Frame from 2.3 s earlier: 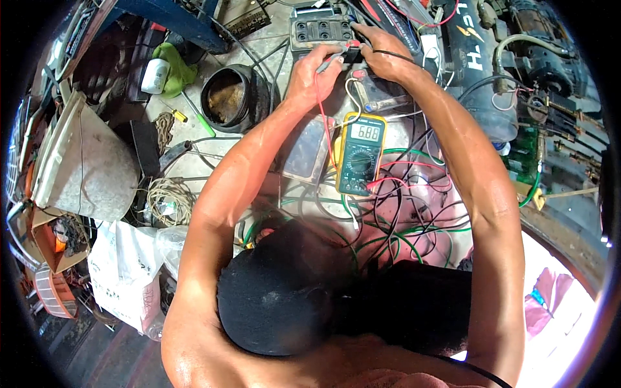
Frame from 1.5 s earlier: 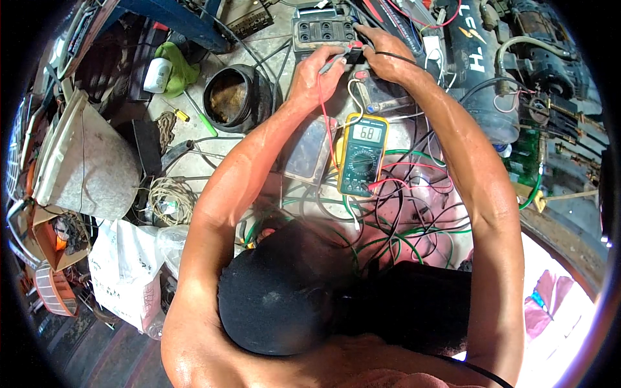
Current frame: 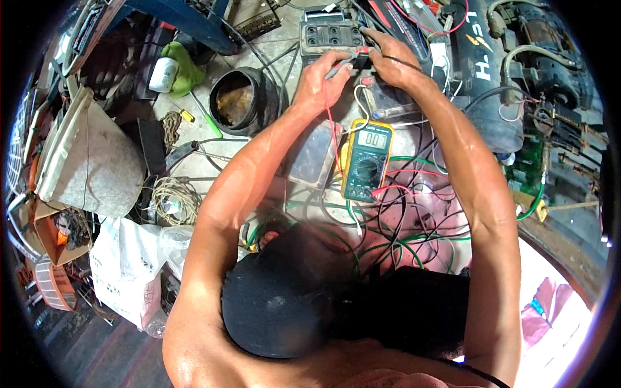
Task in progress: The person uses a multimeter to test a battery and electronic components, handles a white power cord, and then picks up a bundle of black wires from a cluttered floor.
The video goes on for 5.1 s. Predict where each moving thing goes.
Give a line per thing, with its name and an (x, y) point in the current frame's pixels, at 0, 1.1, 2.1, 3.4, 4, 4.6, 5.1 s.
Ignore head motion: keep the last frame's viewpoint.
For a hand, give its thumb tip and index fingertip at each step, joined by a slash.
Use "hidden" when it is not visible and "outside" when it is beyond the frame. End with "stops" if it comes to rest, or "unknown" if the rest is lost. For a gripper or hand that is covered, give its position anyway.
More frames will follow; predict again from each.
gray probe with red lead: (338, 67) (338, 68) (344, 67) (356, 58) stops
gray probe with black lead: (370, 41) (371, 35) (419, 46) stops
left hand: (351, 68)/(349, 58) (350, 69)/(349, 59) (357, 67)/(359, 54) (365, 61)/(366, 54) stops
right hand: (373, 49)/(366, 29) (371, 42)/(366, 27) (430, 56)/(421, 45) (431, 49)/(423, 40) (428, 50)/(420, 41) stops

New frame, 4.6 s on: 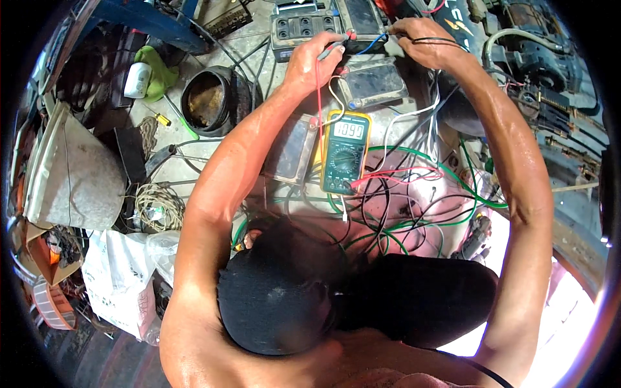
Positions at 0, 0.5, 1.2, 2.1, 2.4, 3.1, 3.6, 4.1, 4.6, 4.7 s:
right hand: (404, 37)/(396, 28) (401, 36)/(394, 29) (408, 47)/(396, 32) (404, 45)/(396, 34) (404, 49)/(396, 35) (407, 49)/(399, 36) (407, 54)/(400, 39) stops

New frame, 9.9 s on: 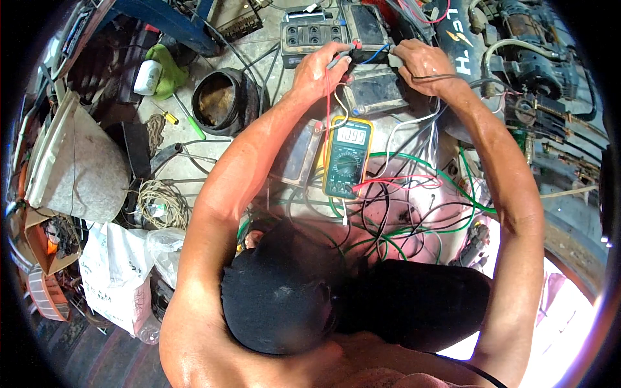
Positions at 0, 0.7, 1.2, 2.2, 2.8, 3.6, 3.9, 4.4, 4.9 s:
gray probe with red lead: (340, 57) (317, 65) (320, 67) (319, 66) (323, 62) (323, 62) (324, 63) (325, 80) (361, 165)
gray probe with black lead: (399, 57) (389, 62) (382, 41) (359, 31) (358, 29) (357, 29) (360, 29) (378, 54) (394, 143)
left hand: (348, 60)/(349, 51) (329, 63)/(331, 52) (331, 67)/(331, 58) (329, 65)/(329, 57) (332, 64)/(331, 54) (331, 64)/(329, 54) (331, 65)/(329, 55) (337, 81)/(337, 66) (367, 166)/(377, 145)
right hand: (405, 64)/(398, 51) (390, 67)/(386, 55) (383, 43)/(376, 36) (360, 30)/(355, 24) (361, 30)/(356, 25) (361, 30)/(356, 24) (362, 30)/(356, 23) (376, 57)/(368, 48) (392, 145)/(383, 134)

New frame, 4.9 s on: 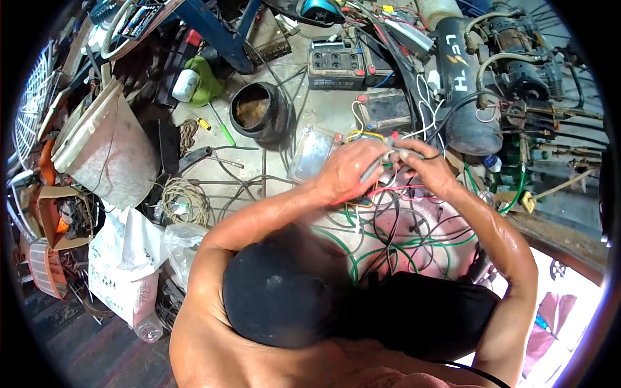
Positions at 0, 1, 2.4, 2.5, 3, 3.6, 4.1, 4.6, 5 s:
yellow and green multimeter: (366, 160) (369, 170) (369, 170) (369, 170) (369, 170) (362, 170) (365, 178) (345, 32) outside
gray probe with red lead: (375, 167) (420, 182) (415, 196) (406, 199) (395, 206) (349, 159) (352, 156) outside outside
gray probe with black lead: (404, 152) (422, 197) (401, 220) (395, 221) (389, 223) (396, 204) (397, 207) (401, 224) (401, 232)
dusty gray rectangular battery: (312, 155) (317, 158) (330, 112) stops
left hand: (380, 169)/(388, 149) (320, 190)/(326, 157) (381, 198)/(385, 173) (385, 214)/(391, 187) (386, 225)/(387, 223) (353, 175)/(341, 167) (360, 180)/(353, 171) (297, 8)/(325, 9) outside
right hand: (402, 153)/(394, 145) (433, 185)/(425, 178) (407, 204)/(399, 194) (402, 207)/(394, 196) (394, 218)/(390, 207) (405, 202)/(396, 197) (405, 207)/(397, 202) (408, 210)/(399, 206) (404, 223)/(398, 222)

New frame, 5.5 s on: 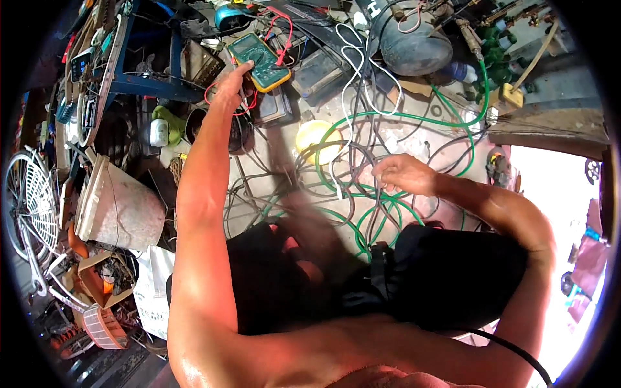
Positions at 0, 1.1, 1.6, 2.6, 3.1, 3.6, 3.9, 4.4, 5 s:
gray probe with black lead: (378, 184) (382, 179) (387, 174) (381, 178) (383, 171) (387, 156) hidden hidden hidden
white power cord with plug: (357, 74) (368, 75) (361, 71) (346, 56) (347, 56) (341, 38) (335, 39) (336, 76) (403, 73)
left hand: (250, 61)/(249, 68) (373, 59)/(361, 52) (366, 55)/(360, 51) (328, 10)/(329, 14) (321, 15)/(322, 19) outside outside outside (391, 68)/(394, 79)
right hand: (382, 179)/(376, 176) (381, 179)/(378, 178) (390, 177)/(384, 174) (385, 180)/(378, 177) (393, 170)/(383, 166) (394, 155)/(385, 152) (399, 92)/(390, 80) (370, 131)/(353, 103) outside

